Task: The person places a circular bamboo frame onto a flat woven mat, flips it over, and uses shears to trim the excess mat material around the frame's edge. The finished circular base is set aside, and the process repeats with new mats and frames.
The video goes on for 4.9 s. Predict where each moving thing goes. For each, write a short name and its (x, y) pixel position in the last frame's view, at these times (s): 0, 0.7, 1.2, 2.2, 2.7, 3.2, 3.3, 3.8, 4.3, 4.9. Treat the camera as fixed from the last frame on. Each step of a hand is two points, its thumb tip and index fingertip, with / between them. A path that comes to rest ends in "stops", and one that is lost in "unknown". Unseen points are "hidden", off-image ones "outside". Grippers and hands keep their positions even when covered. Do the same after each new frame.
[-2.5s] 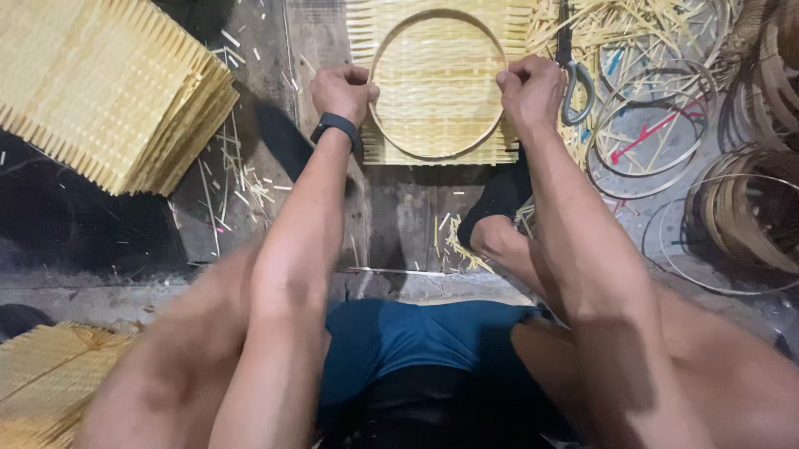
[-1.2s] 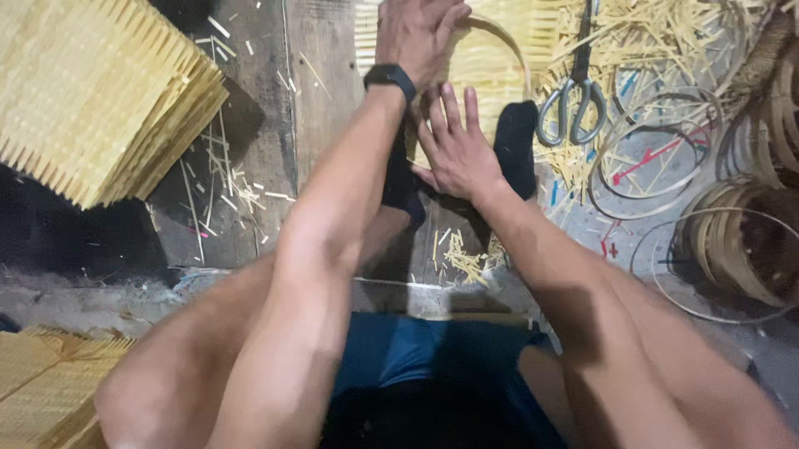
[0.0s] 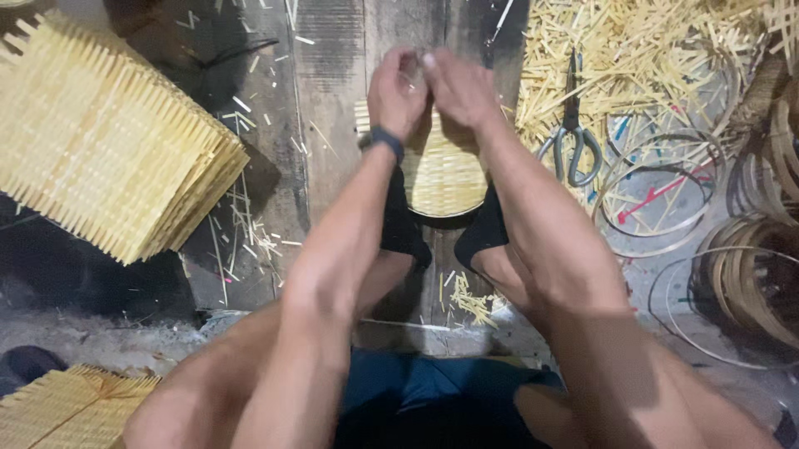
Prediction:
woven bamboo mat: (442, 147) (437, 154) (442, 151) (439, 169) (424, 147) (435, 145) (433, 147) (436, 141) (435, 142) (438, 166)
circular bamboo hoop: (442, 147) (439, 153) (445, 150) (439, 172) (421, 149) (433, 147) (431, 149) (435, 142) (435, 142) (437, 167)
round wooden mold with block base: hidden hidden hidden (439, 167) (419, 150) (430, 148) (428, 150) (436, 140) (439, 143) (441, 169)
large metal shears: (571, 125) (571, 125) (571, 125) (571, 125) (571, 125) (571, 125) (571, 125) (573, 145) (510, 191) (497, 167)
left hand: (428, 70)/(411, 55) (379, 120)/(384, 128) (379, 141)/(377, 145) (453, 226)/(465, 208) (508, 238)/(528, 224) (372, 122)/(370, 109) (393, 137)/(383, 115) (429, 173)/(436, 116) (452, 177)/(421, 110) (427, 193)/(452, 138)
right hand: (424, 57)/(427, 65) (395, 95)/(414, 84) (369, 117)/(387, 108) (555, 216)/(572, 193) (407, 183)/(417, 110) (419, 179)/(434, 105) (425, 176)/(437, 106) (559, 191)/(578, 170) (495, 186)/(506, 200) (486, 186)/(498, 202)

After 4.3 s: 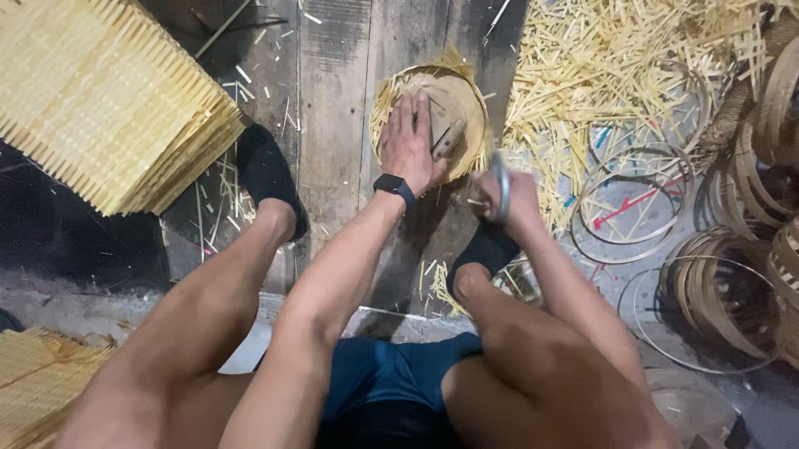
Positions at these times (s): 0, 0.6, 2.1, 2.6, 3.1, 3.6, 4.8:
woven bamboo mat: (431, 125) (431, 148) (445, 141) (447, 146) (446, 149) (439, 146) (436, 153)
circular bamboo hoop: (431, 125) (430, 148) (447, 144) (449, 147) (447, 151) (443, 148) (436, 155)
round wooden mold with block base: (434, 126) (434, 151) (450, 145) (452, 148) (449, 152) (446, 152) (436, 155)
large metal shears: (498, 175) (487, 150) (527, 143) (520, 138) (510, 129) (508, 136) (509, 144)
left hand: (444, 161)/(420, 91) (419, 174)/(447, 121) (463, 183)/(443, 108) (447, 184)/(452, 113) (429, 176)/(466, 124) (455, 179)/(422, 110) (462, 186)/(437, 115)
right hand: (484, 171)/(494, 186) (475, 170)/(485, 187) (529, 164)/(556, 164) (529, 153)/(554, 143) (516, 152)/(545, 139) (521, 157)/(540, 146) (522, 157)/(539, 140)

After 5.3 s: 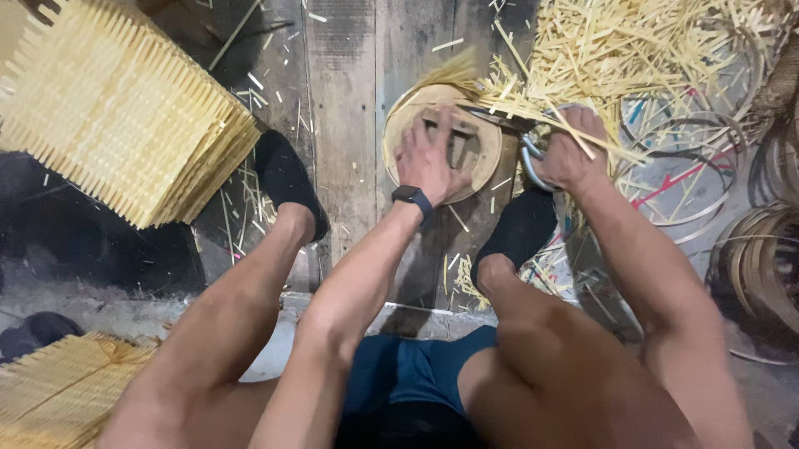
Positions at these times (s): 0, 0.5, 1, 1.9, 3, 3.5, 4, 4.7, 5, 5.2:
woven bamboo mat: (443, 142) (450, 151) (441, 155) (441, 153) (463, 155) (459, 141) (462, 131) (480, 71) (474, 54) (473, 48)
circular bamboo hoop: (443, 143) (450, 152) (441, 155) (441, 153) (463, 155) (459, 141) (462, 131) (480, 71) (474, 54) (473, 48)
round wooden mold with block base: (443, 143) (452, 152) (441, 155) (440, 155) (463, 159) (458, 141) (462, 132) (498, 96) (493, 73) (493, 64)
large metal shears: (522, 126) (520, 115) (509, 117) (595, 90) (603, 99) stops
left hand: (469, 158)/(452, 94) (455, 197)/(473, 120) (441, 191)/(478, 139) (424, 107)/(414, 96) (414, 144)/(406, 140) (443, 194)/(451, 195) (448, 185)/(450, 190) (479, 91)/(467, 68) (461, 43)/(459, 23) (450, 34)/(454, 22)
right hand: (525, 149)/(560, 126) (530, 135)/(557, 109) (527, 132)/(552, 123) (579, 140)/(626, 103) (513, 159)/(521, 160) (496, 179)/(498, 168) (489, 175)/(497, 177) (467, 124)/(486, 97) (454, 107)/(482, 77) (457, 101)/(490, 73)

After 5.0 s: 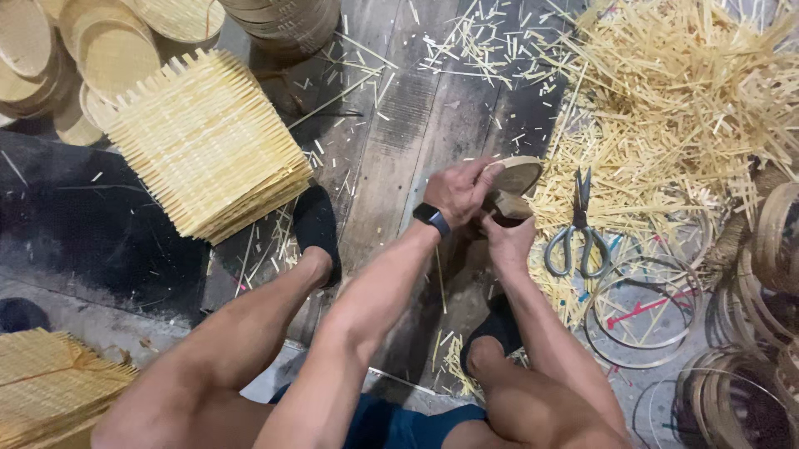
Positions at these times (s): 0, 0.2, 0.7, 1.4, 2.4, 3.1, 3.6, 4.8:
woven bamboo mat: (502, 177) (501, 174) (493, 170) (442, 233) hidden hidden hidden hidden
circular bamboo hoop: (502, 177) (501, 174) (493, 171) (442, 231) hidden hidden hidden hidden
round wooden mold with block base: (506, 195) (505, 190) (498, 189) (553, 244) (457, 212) (456, 207) hidden hidden
woven bamboo mat: (206, 140) (206, 140) (206, 140) (206, 140) (206, 140) (172, 115) (469, 219) (455, 217)
left hand: (497, 167)/(493, 158) (490, 161)/(489, 157) (476, 156)/(476, 151) (401, 238)/(399, 237) (292, 154)/(278, 123) (222, 130)/(215, 141) (452, 288)/(464, 270) (400, 225)/(391, 218)
right hand: (475, 211)/(495, 197) (475, 209)/(499, 197) (473, 216)/(507, 203) (563, 263)/(568, 243) (491, 234)/(486, 231) (514, 249)/(501, 247) (510, 237)/(514, 224) (501, 239)/(510, 230)

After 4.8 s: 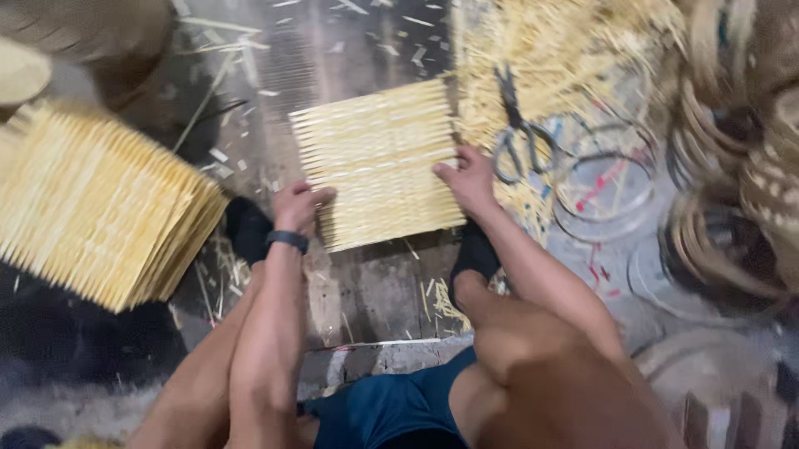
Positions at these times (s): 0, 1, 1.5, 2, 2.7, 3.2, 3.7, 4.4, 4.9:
woven bamboo mat: (378, 165) (382, 180) (382, 180) (382, 180) (382, 180) (382, 180) (382, 180) (381, 181) (383, 168)
circular bamboo hoop: hidden (521, 218) (416, 184) (393, 170) (383, 174) (388, 177) (392, 182) (388, 188) (391, 174)
left hand: (332, 193)/(320, 189) (469, 172)/(469, 144) (311, 146)/(319, 181) (285, 153)/(295, 186) (327, 188)/(320, 182) (333, 190)/(325, 183) (336, 193)/(327, 187) (367, 133)/(362, 125) (367, 120)/(368, 127)
right hand: (435, 168)/(442, 154) (568, 163)/(563, 155) (495, 101)/(498, 143) (502, 108)/(493, 147) (437, 155)/(441, 146) (443, 157)/(452, 154) (446, 167)/(450, 158) (367, 248)/(363, 205) (375, 224)/(367, 193)

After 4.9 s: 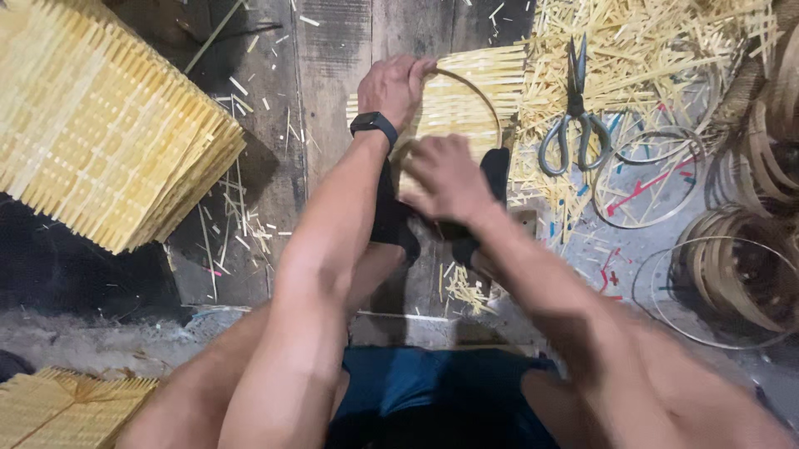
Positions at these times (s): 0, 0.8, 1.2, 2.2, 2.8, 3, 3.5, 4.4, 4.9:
large metal shears: (576, 110) (576, 110) (576, 110) (576, 110) (576, 110) (576, 110) (576, 110) (577, 154) (539, 159)
woven bamboo mat: (439, 131) (439, 139) (436, 148) (441, 148) (465, 176) (465, 180) (485, 126) (475, 157) (478, 164)
circular bamboo hoop: (439, 135) (441, 142) (435, 149) (441, 143) (461, 166) (458, 173) (480, 126) (466, 155) (469, 162)
left hand: (426, 64)/(423, 72) (429, 65)/(413, 87) (424, 75)/(407, 73) (383, 104)/(392, 119) (436, 225)/(447, 216) (409, 216)/(422, 209) (348, 170)/(353, 154) (472, 193)/(456, 126) (480, 196)/(454, 142)
right hand: (413, 191)/(412, 156) (467, 73)/(470, 96) (440, 60)/(447, 78) (425, 70)/(437, 58) (536, 187)/(563, 143) (462, 210)/(502, 133) (456, 166)/(475, 110) (558, 193)/(566, 184) (538, 181)/(565, 168)

